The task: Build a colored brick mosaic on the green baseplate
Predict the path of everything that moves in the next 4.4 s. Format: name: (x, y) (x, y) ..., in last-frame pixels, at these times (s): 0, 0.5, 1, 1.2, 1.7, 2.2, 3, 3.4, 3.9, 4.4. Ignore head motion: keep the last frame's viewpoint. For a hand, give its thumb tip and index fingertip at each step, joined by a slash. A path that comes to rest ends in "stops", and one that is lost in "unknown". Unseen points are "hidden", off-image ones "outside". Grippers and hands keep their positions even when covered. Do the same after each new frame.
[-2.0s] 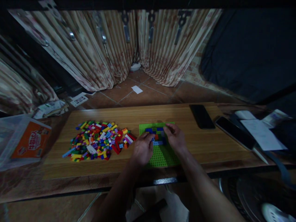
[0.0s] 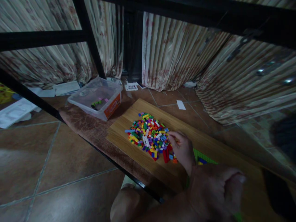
small dark purple brick: hidden (150, 140) (197, 157) (217, 164) (210, 167) (162, 138) hidden hidden hidden hidden
small orange brick: hidden hidden hidden hidden hidden hidden hidden (175, 132) (219, 167) (224, 175)
left hand: (242, 181)/(250, 187) (228, 170)/(236, 172) (209, 148)/(212, 146) (208, 148)/(208, 148) (217, 162)/(219, 163) (205, 152)/(212, 151) (202, 148)/(209, 148) (196, 144)/(201, 142) (217, 172)/(220, 168) (220, 177)/(223, 174)
right hand: (170, 136)/(166, 135) (151, 142)/(147, 139) (190, 150)/(182, 144) (214, 166)/(211, 161) (214, 172)/(208, 167) (159, 139)/(157, 136) (157, 130)/(152, 128) (176, 134)/(171, 133) (227, 170)/(210, 171) (231, 181)/(222, 173)

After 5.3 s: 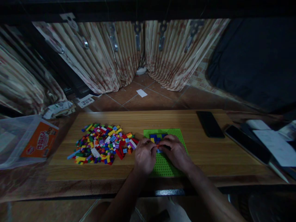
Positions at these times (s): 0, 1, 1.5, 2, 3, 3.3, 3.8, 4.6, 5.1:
red brick: hidden hidden hidden hidden (147, 138) (167, 133) (157, 144) (157, 146) (157, 147)
left hand: (155, 147)/(157, 148) (154, 146)/(156, 144) (157, 150)/(157, 145) (162, 158)/(166, 154) (163, 161)/(168, 159) (143, 141)/(145, 140) (149, 148)/(152, 143) (149, 154)/(157, 143) (150, 154)/(156, 142)
right hand: (160, 147)/(157, 146) (160, 142)/(163, 144) (159, 145)/(164, 147) (133, 155)/(134, 155) (143, 142)/(145, 141) (165, 137)/(165, 135) (158, 148)/(157, 143) (157, 146)/(156, 146) (163, 143)/(164, 143)

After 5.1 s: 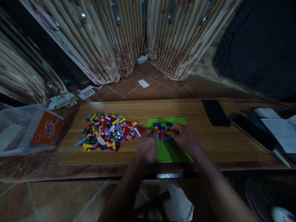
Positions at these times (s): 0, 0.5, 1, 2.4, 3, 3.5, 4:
narrow white brick: (138, 132) (138, 132) (138, 132) (138, 132) (141, 131) (143, 129) (149, 132)
small light purple brick: hidden hidden hidden (134, 137) (137, 136) (142, 128) (155, 125)
left hand: (153, 141)/(159, 130) (158, 134)/(153, 126) (159, 134)/(154, 127) (115, 121)/(117, 118) (122, 124)/(123, 121) (137, 125)/(140, 127) (145, 128)/(147, 131)
right hand: (167, 132)/(168, 132) (172, 128)/(171, 130) (174, 129)/(173, 132) (143, 137)/(139, 134) (137, 137)/(136, 136) (144, 129)/(142, 127) (157, 125)/(156, 126)

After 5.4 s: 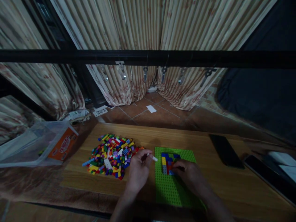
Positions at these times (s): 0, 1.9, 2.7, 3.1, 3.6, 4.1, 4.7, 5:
narrow white brick: (154, 158) (167, 165) (172, 154) (174, 154) (169, 153) stops
left hand: (153, 156)/(154, 154) (163, 166)/(166, 163) (160, 159)/(161, 156) (160, 159)/(161, 154) (160, 158)/(162, 151) (160, 159)/(160, 148) (162, 160)/(162, 148) (163, 165)/(162, 151)
right hand: (175, 168)/(172, 171) (177, 160)/(175, 161) (177, 158)/(174, 156) (180, 155)/(176, 155) (174, 154)/(170, 154) (171, 154)/(168, 155) stops

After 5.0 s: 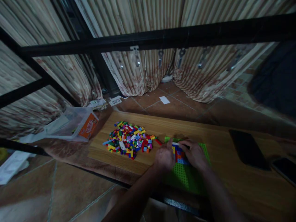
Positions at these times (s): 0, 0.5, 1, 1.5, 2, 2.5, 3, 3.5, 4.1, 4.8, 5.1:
flat white plate piece: (122, 146) (122, 146) (122, 146) (125, 143) (129, 140) (133, 137) (168, 147) (161, 151) (150, 155) (153, 152) hidden
small lime green brick: hidden hidden hidden hidden hidden hidden hidden hidden hidden (156, 139) (174, 144)
left hand: (171, 153)/(172, 140) (174, 154)/(172, 138) (177, 161)/(174, 142) (129, 139)/(129, 139) (120, 143)/(120, 142) (132, 136)/(134, 132) (168, 148)/(169, 147) (140, 138)/(143, 133) (124, 139)/(130, 133) (153, 141)/(155, 141) (165, 145)/(167, 147)
right hand: (180, 144)/(177, 145) (181, 144)/(179, 144) (180, 145)/(180, 145) (184, 143)/(184, 141) (180, 144)/(180, 143) (187, 141)/(184, 140) (171, 150)/(168, 146) (164, 154)/(161, 151) (154, 154)/(150, 153) (162, 149)/(160, 141) (175, 147)/(173, 141)

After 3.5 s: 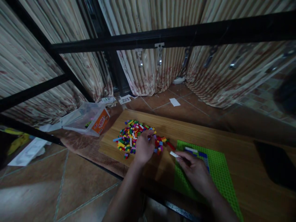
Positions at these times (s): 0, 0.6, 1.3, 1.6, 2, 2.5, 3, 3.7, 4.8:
flat white plate piece: (174, 155) (161, 157) (166, 155) hidden hidden hidden hidden hidden (165, 151)
small lime green brick: hidden hidden (170, 141) (190, 149) (196, 151) (187, 149) (187, 147) (186, 148) hidden
left hand: (152, 138)/(155, 134) (135, 137)/(141, 132) (168, 143)/(169, 143) (181, 148)/(182, 151) (178, 147)/(180, 146) (182, 149)/(185, 146) (184, 148)/(187, 145) (184, 147)/(188, 147) (155, 130)/(156, 128)
right hand: (177, 158)/(173, 154) (165, 157)/(161, 155) (176, 152)/(175, 144) (191, 153)/(188, 146) (198, 153)/(197, 150) (188, 151)/(186, 148) (192, 148)/(191, 145) (188, 148)/(188, 147) (172, 154)/(169, 151)

